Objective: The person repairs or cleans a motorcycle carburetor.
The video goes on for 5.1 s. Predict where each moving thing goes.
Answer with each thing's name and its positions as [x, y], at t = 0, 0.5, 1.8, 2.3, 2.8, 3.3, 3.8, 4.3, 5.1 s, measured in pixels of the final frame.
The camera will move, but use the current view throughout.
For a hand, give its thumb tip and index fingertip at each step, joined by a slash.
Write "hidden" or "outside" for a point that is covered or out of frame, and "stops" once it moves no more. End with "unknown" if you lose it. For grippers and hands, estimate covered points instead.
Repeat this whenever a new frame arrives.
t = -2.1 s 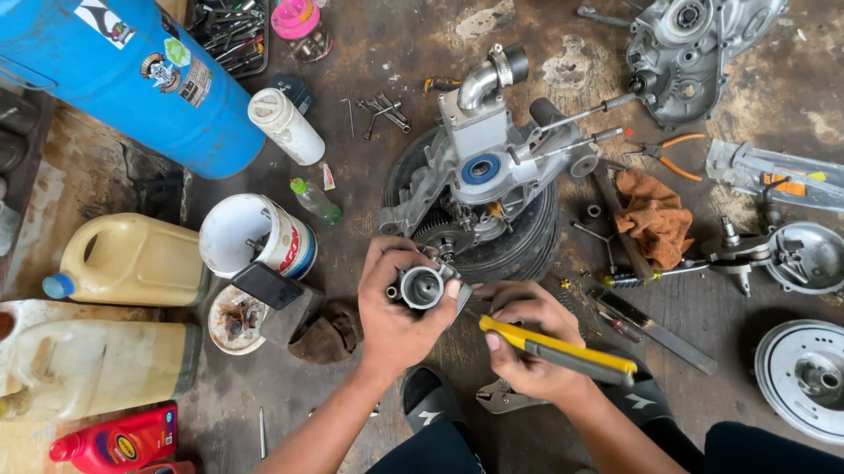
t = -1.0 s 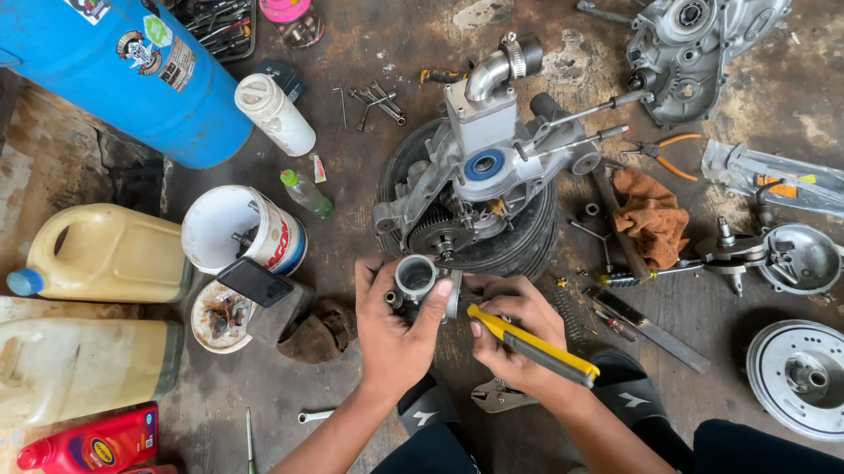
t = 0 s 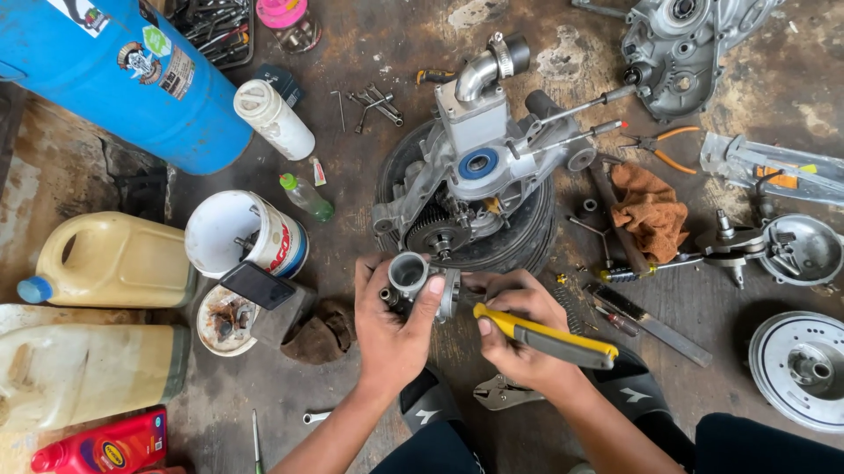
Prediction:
silver metal carburetor: [418, 284] [420, 284] [438, 290] [449, 300] [451, 298] [449, 293] [451, 296] [453, 300] [456, 308]
yellow and grey utility knife: [543, 337] [524, 346] [567, 308] [561, 300] [559, 286] [573, 285] [563, 289] stops
left hand: [440, 281]/[424, 263] [442, 280]/[424, 262] [459, 305]/[431, 270] [479, 324]/[435, 291] [476, 318]/[437, 285] [469, 316]/[429, 284] [477, 318]/[434, 285] [477, 324]/[437, 289] [483, 325]/[447, 291]
right hand: [475, 319]/[491, 304] [468, 323]/[483, 306] [508, 300]/[521, 283] [501, 295]/[513, 279] [502, 292]/[507, 278] [516, 286]/[522, 270] [502, 290]/[513, 273] [500, 294]/[502, 282] [497, 294]/[509, 279]

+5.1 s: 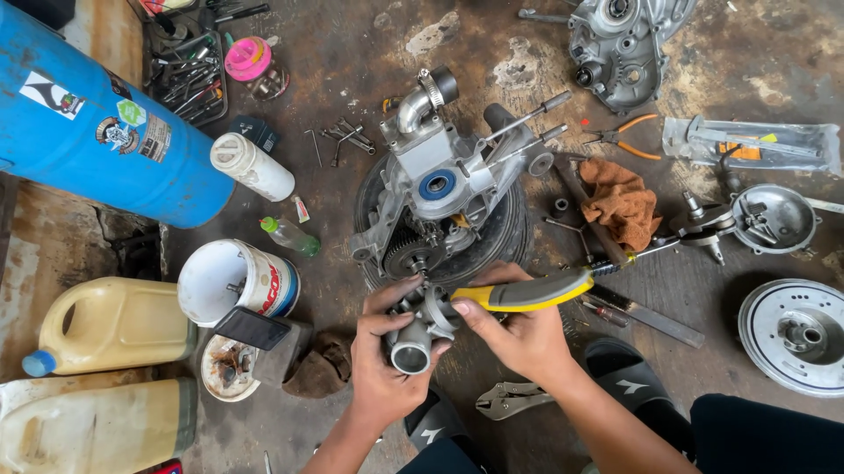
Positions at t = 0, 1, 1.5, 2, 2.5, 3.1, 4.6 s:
yellow and grey utility knife: [522, 292] [537, 279] [540, 299] [508, 290] [509, 296] [508, 302] [514, 312]
left hand: [450, 340]/[407, 313] [449, 346]/[407, 315] [450, 349]/[406, 320] [460, 357]/[420, 329] [459, 355]/[420, 329] [461, 358]/[439, 336] [429, 350]/[420, 312]
right hand: [461, 308]/[473, 291] [483, 293]/[485, 282] [492, 284]/[493, 263] [474, 301]/[472, 257] [470, 311]/[471, 257] [470, 309]/[472, 261] [463, 323]/[467, 299]

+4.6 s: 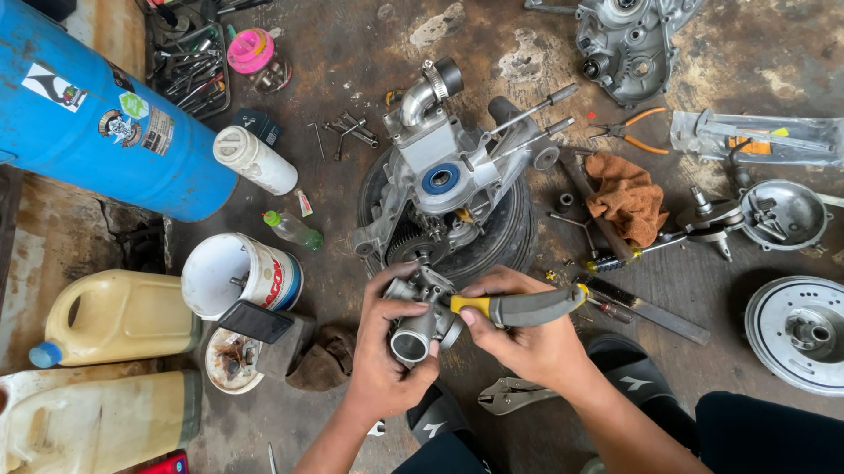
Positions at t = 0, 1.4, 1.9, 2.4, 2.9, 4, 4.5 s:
yellow and grey utility knife: [517, 308] [535, 310] [530, 309] [523, 306] [518, 303] [515, 314] [515, 322]
left hand: [431, 346]/[421, 308] [436, 358]/[396, 294] [425, 348]/[396, 280] stops

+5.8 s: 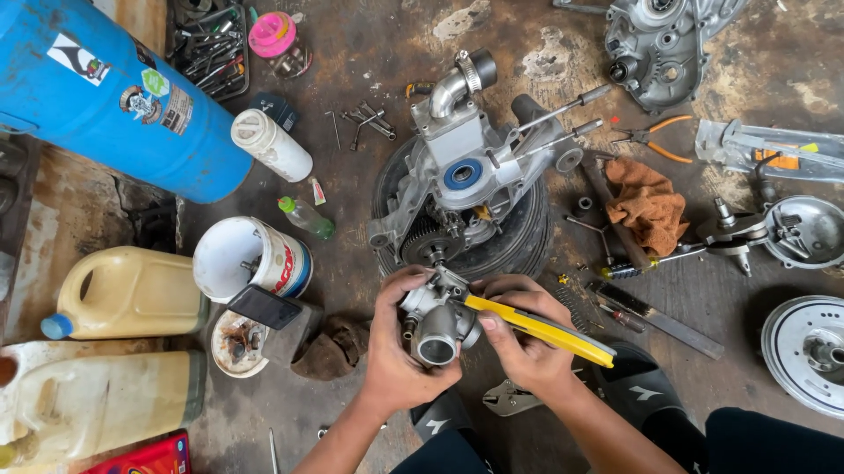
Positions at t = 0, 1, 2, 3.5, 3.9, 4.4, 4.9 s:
silver metal carburetor: [438, 316] [445, 319] [456, 338] [453, 327] [449, 333] stops
yellow and grey utility knife: [538, 329] [570, 306] [546, 310] [566, 287] [584, 290] [560, 312] [558, 308]
left hand: [455, 347]/[420, 276] [463, 357]/[425, 283] [464, 373]/[464, 287] [472, 368]/[458, 281] [457, 362]/[461, 280] [464, 366]/[467, 290] [464, 363]/[467, 290]
right hand: [482, 319]/[494, 303] [524, 300]/[523, 273] [491, 324]/[485, 305] [511, 291]/[512, 269] [517, 312]/[525, 280] [496, 327]/[502, 298] [497, 326]/[503, 297]

